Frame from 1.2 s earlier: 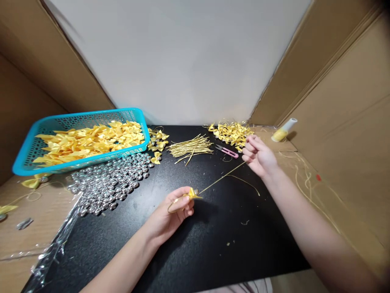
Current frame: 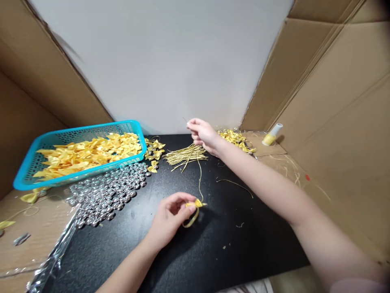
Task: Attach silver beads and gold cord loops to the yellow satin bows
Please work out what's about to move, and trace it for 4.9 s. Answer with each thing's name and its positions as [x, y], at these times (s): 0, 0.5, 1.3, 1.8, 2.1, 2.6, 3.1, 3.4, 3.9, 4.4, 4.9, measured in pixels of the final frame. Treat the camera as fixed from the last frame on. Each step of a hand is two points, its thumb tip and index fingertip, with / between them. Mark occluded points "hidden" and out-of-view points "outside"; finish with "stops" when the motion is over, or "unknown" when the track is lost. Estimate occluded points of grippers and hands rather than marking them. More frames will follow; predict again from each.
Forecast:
yellow satin bow with gold cord loop: [196, 204] [187, 193] [189, 195] [191, 197] [190, 198] [191, 199] [191, 201] [192, 204] [193, 203] [193, 206] [193, 207]
sewing needle with yellow thread: [186, 123] [196, 196] [196, 200] [197, 198] [196, 200] [196, 201] [198, 203] [197, 205] stops
left hand: [196, 206]/[194, 203] [187, 197]/[183, 194] [189, 197]/[188, 198] [191, 198]/[187, 200] [191, 199]/[184, 204] [189, 200]/[182, 206] [191, 201]/[185, 206] [192, 204]/[184, 208] [191, 202]/[186, 207] [192, 205]/[188, 207] [190, 206]/[185, 211]
right hand: [187, 126]/[190, 130] [200, 199]/[207, 208] [199, 202]/[208, 209] [198, 201]/[206, 208] [196, 202]/[203, 210] [197, 203]/[205, 211] [198, 206]/[207, 212] [199, 209]/[207, 214] stops

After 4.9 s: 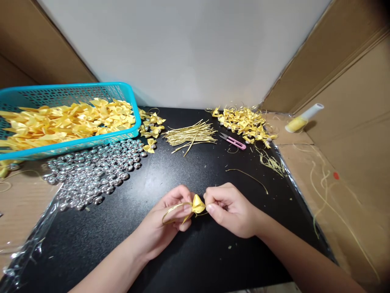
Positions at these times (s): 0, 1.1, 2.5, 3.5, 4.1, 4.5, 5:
yellow satin bow with gold cord loop: [197, 205] [197, 201] [200, 205] [200, 205] [200, 206] [201, 205] [204, 211]
left hand: [194, 207]/[186, 208] [194, 201]/[187, 206] [197, 207]/[191, 209] [198, 206]/[191, 208] [199, 208]/[190, 207] [198, 205]/[189, 208] [202, 210]/[193, 210]
right hand: [205, 211]/[218, 218] [202, 206]/[214, 211] [206, 209]/[221, 214] [206, 209]/[221, 213] [205, 210]/[219, 214] [205, 209]/[221, 213] [212, 214]/[224, 217]

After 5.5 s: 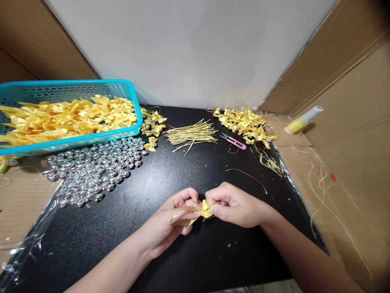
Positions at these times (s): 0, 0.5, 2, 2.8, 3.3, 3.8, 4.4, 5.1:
yellow satin bow with gold cord loop: [205, 210] [198, 196] [215, 84] [217, 84] [222, 86] [196, 76] [199, 75] [225, 112]
sewing needle with yellow thread: [210, 208] [205, 196] [222, 86] [217, 93] [225, 95] hidden hidden hidden
left hand: [206, 211]/[196, 206] [199, 197]/[187, 195] [212, 94]/[202, 92] [212, 83]/[182, 83] [220, 86]/[186, 84] [192, 72]/[162, 81] [198, 75]/[172, 84] [222, 117]/[233, 112]
right hand: [210, 213]/[220, 218] [204, 198]/[211, 206] [220, 88]/[216, 80] [221, 100]/[216, 100] [226, 100]/[222, 95] unknown

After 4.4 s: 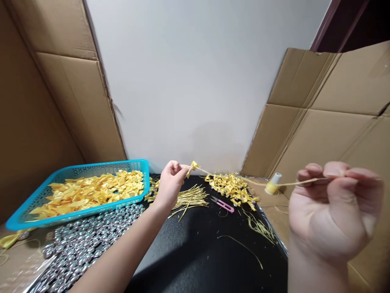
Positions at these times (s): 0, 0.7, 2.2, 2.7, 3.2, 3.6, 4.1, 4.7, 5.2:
yellow satin bow with gold cord loop: [193, 167] [208, 185] [207, 189] [204, 187] [206, 185] [208, 184] stops
sewing needle with yellow thread: [329, 178] [326, 181] [211, 187] [210, 189] [211, 188] [212, 188] [212, 187] [210, 187] [208, 188]
left hand: [192, 167]/[178, 171] [207, 189]/[213, 185] [208, 184]/[206, 183] [204, 182]/[200, 181] [204, 181]/[198, 178] [204, 181]/[198, 178] [206, 183]/[201, 180] [202, 186]/[202, 187] [201, 187]/[201, 188]
right hand: [337, 174]/[355, 177] [320, 169]/[331, 175] [213, 187]/[208, 186] [214, 192]/[211, 196] [215, 192]/[213, 197] [214, 190]/[212, 195] [211, 187]/[211, 193] [208, 186]/[208, 192] [207, 188]/[207, 195]

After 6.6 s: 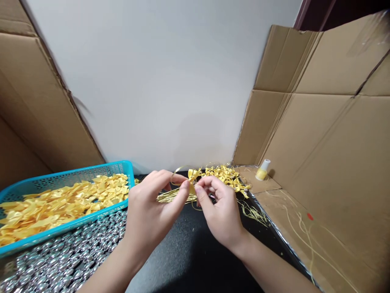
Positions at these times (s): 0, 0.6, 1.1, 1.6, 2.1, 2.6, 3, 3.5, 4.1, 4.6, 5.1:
yellow satin bow with gold cord loop: [193, 178] [196, 179] [195, 180] [197, 180] [199, 181] [201, 180] [201, 179] [201, 182] [198, 181] [194, 183] [189, 186]
left hand: [186, 183]/[185, 189] [191, 187]/[191, 189] [189, 186]/[189, 190] [189, 192]/[192, 190] [191, 193]/[196, 191] [188, 191]/[192, 193] [190, 190]/[193, 192] [189, 194]/[193, 194] [186, 186]/[186, 186] [186, 186]/[186, 190] [183, 184]/[179, 193]

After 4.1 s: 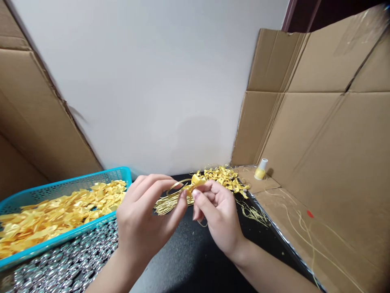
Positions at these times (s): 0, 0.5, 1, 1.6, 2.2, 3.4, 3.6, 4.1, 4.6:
yellow satin bow with gold cord loop: [194, 185] [190, 187] [186, 190] [187, 187] [192, 185] [186, 182] [189, 186] [187, 187] [183, 179]
sewing needle with yellow thread: [194, 191] [191, 193] [189, 194] [190, 192] [192, 190] [190, 186] [192, 190] [189, 188] [219, 170]
left hand: [182, 190]/[182, 190] [182, 190]/[182, 194] [179, 188]/[176, 198] [178, 188]/[176, 197] [184, 193]/[181, 197] [185, 186]/[184, 201] [190, 189]/[186, 205] [188, 189]/[181, 204] [182, 182]/[176, 195]
right hand: [193, 190]/[194, 196] [189, 192]/[192, 200] [188, 195]/[191, 201] [190, 193]/[191, 200] [191, 191]/[191, 199] [190, 191]/[189, 199] [191, 191]/[189, 199] [190, 187]/[188, 188] [224, 171]/[223, 176]

